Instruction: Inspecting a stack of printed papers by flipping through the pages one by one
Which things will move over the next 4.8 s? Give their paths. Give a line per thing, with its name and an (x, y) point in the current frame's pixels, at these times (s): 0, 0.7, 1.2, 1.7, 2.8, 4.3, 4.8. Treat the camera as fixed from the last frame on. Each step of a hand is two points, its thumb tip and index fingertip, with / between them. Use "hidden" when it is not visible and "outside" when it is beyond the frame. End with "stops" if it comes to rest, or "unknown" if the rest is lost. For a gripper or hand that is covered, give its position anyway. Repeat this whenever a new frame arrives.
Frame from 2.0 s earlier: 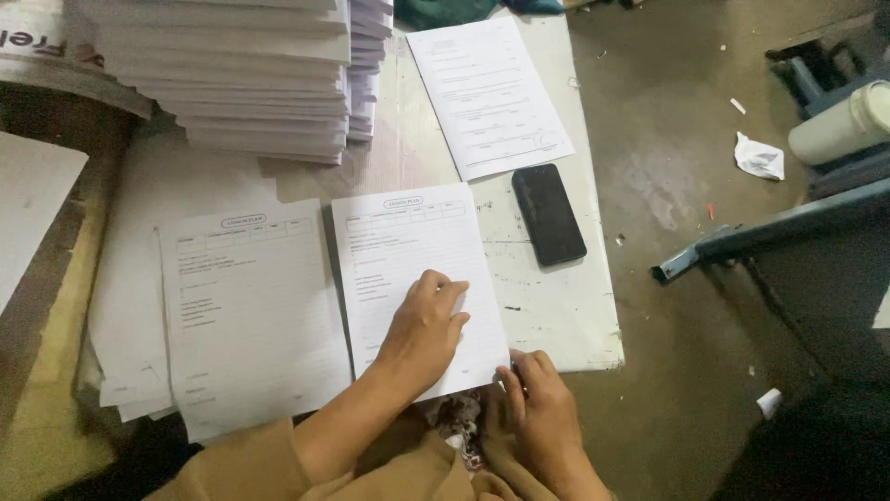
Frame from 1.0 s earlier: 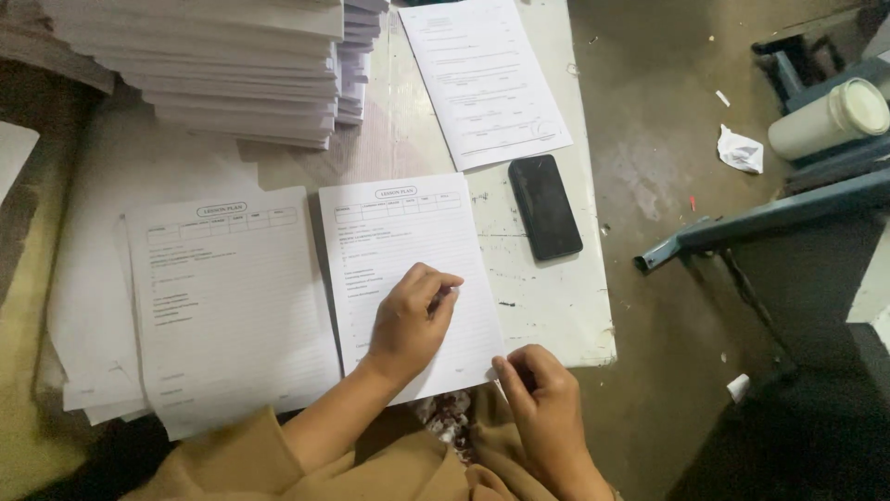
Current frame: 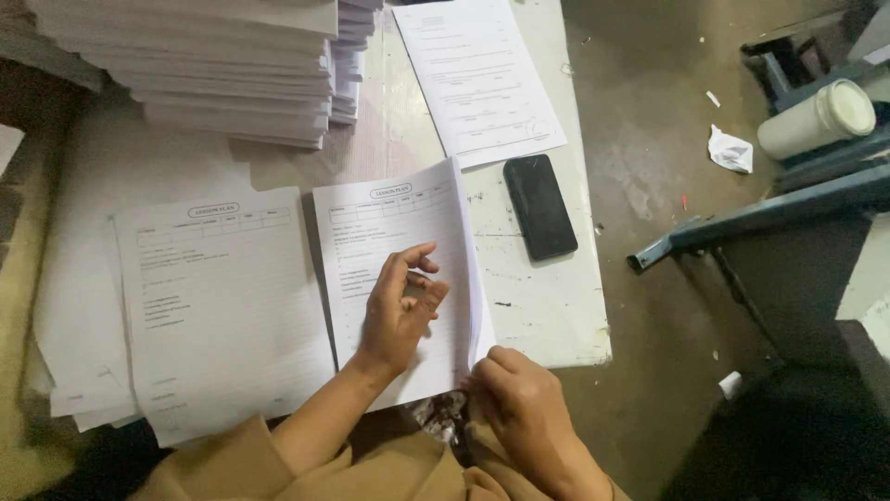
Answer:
bundle of printed lesson plan sheets: (410, 283) (430, 277) (429, 276) (429, 275) (419, 281) stops
left hand: (442, 283)/(435, 249) (467, 320)/(406, 226) (460, 309)/(407, 230) (458, 303)/(399, 226) (433, 300)/(370, 217) (464, 306)/(429, 302) (467, 314)/(429, 299)
right hand: (475, 389)/(490, 394) (479, 381)/(495, 407) (475, 376)/(490, 404) (483, 374)/(494, 405) (482, 377)/(508, 388) (475, 382)/(495, 407) (478, 386)/(493, 404)

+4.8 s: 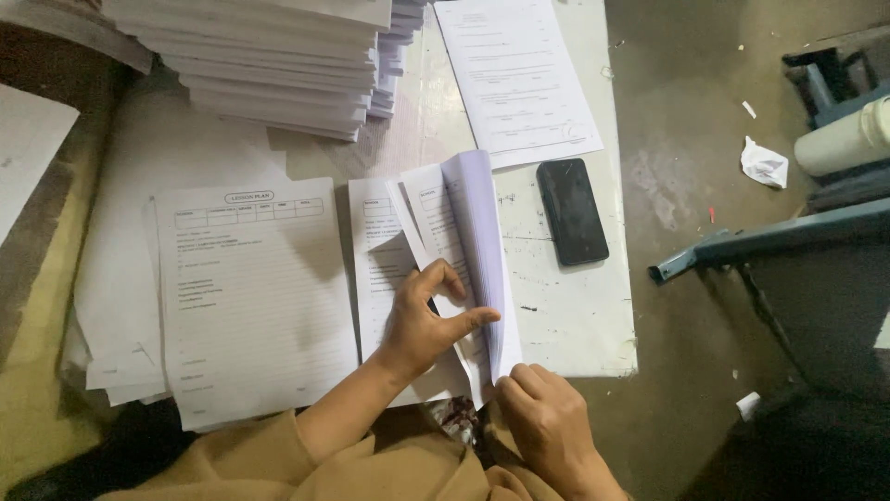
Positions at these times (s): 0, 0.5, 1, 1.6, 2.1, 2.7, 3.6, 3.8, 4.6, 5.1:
left hand: (496, 317)/(458, 299) (496, 315)/(459, 303) (492, 310)/(459, 300) (490, 305)/(464, 298) (455, 298)/(437, 267) (497, 315)/(459, 297) (488, 302)/(460, 290) (464, 293)/(448, 297) (492, 307)/(458, 294) (490, 300)/(458, 292)
right hand: (501, 391)/(516, 410) (501, 389)/(517, 414) (507, 382)/(518, 410) (500, 383)/(517, 409) (500, 375)/(529, 391) (483, 396)/(503, 407) (497, 382)/(506, 402) (504, 381)/(515, 392) (490, 387)/(503, 405) (497, 380)/(507, 405)

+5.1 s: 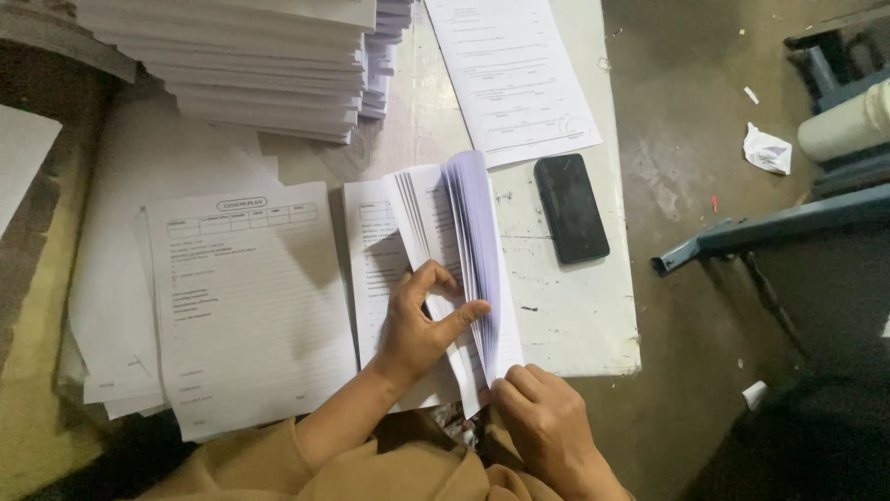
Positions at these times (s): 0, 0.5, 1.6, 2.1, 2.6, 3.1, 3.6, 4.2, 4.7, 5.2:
left hand: (487, 305)/(455, 296) (458, 295)/(449, 294) (484, 304)/(455, 283) (462, 293)/(449, 283) (475, 298)/(453, 236) (487, 313)/(445, 237) (485, 307)/(445, 237) (480, 306)/(442, 236) stops
right hand: (497, 384)/(508, 410) (504, 382)/(522, 387) (497, 391)/(510, 413) (497, 384)/(514, 401) (495, 388)/(515, 411) (489, 386)/(507, 410) (486, 395)/(501, 407) (484, 385)/(496, 397) (477, 387)/(491, 392) (454, 433)/(479, 406)

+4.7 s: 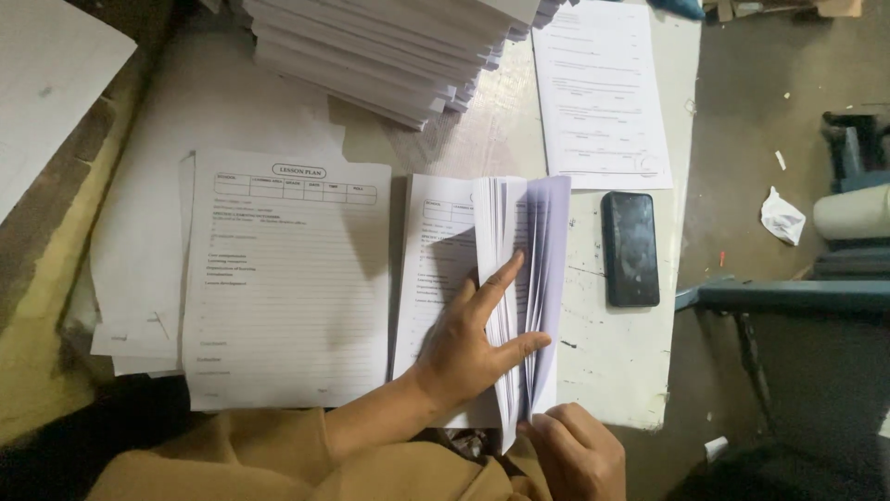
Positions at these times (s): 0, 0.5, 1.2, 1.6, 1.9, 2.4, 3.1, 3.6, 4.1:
bundle of printed lesson plan sheets: (498, 303) (503, 306) (506, 315) stops
left hand: (544, 341)/(518, 254) (546, 344)/(521, 258) (511, 334)/(516, 245) (551, 348)/(537, 267) (557, 358)/(526, 267) (557, 354)/(526, 264) (521, 330)/(548, 270) (561, 360)/(530, 268) (555, 354)/(531, 266)
right hand: (519, 424)/(533, 433) (522, 489)/(528, 451) (550, 423)/(556, 434) (536, 437)/(557, 465) (528, 449)/(542, 460) (543, 436)/(548, 461) (541, 424)/(559, 435) (528, 447)/(543, 462) (534, 443)/(547, 464)

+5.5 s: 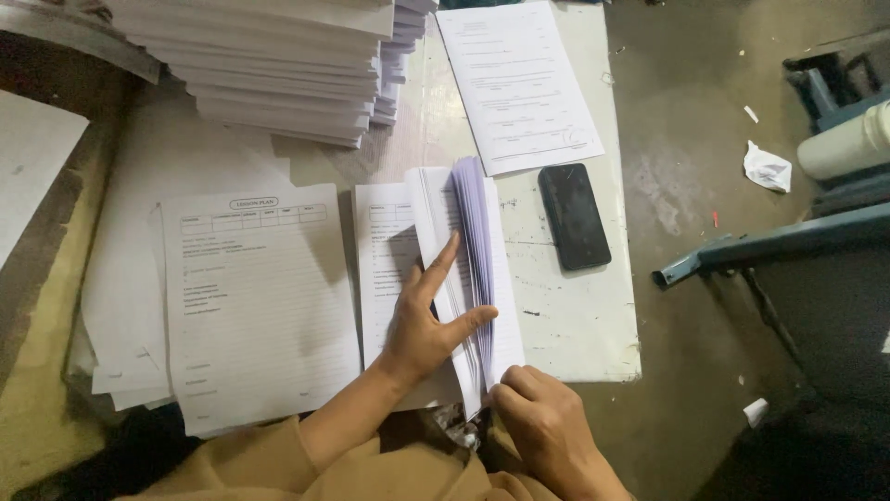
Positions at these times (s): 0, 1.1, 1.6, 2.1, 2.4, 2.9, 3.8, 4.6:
bundle of printed lesson plan sheets: (446, 288) (447, 288) (450, 287) (449, 287) (449, 287) (449, 287) (387, 307) (267, 297)
left hand: (493, 314)/(454, 236) (463, 300)/(466, 237) (499, 320)/(461, 238) (492, 312)/(457, 237) (490, 310)/(455, 237) (490, 310)/(454, 238) (392, 316)/(361, 238) (185, 333)/(146, 270)
right hand: (493, 392)/(508, 414) (502, 384)/(524, 389) (483, 400)/(496, 408) (494, 389)/(493, 405) (498, 388)/(495, 404) (490, 390)/(500, 406) (508, 385)/(528, 363) (499, 392)/(531, 366)

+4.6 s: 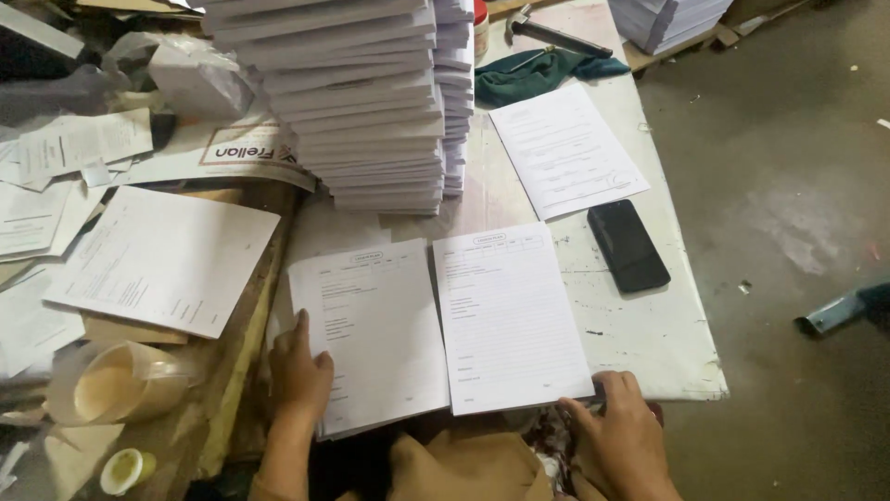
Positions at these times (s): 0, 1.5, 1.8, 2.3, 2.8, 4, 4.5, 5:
bundle of printed lesson plan sheets: (512, 317) (495, 301) (493, 302) (496, 298) (509, 295) (508, 291) (507, 289) (507, 298)
left hand: (322, 356)/(300, 312) (527, 293)/(533, 276) (520, 289)/(526, 272) (533, 293)/(521, 261) (549, 322)/(494, 247) (540, 307)/(494, 246) (535, 303)/(494, 245) (514, 305)/(497, 242)
right hand: (562, 400)/(595, 381) (552, 374)/(569, 387) (551, 375)/(571, 388) (567, 389)/(578, 396) (571, 402)/(576, 407) (573, 389)/(582, 405) (563, 382)/(578, 402) (555, 386)/(586, 398)

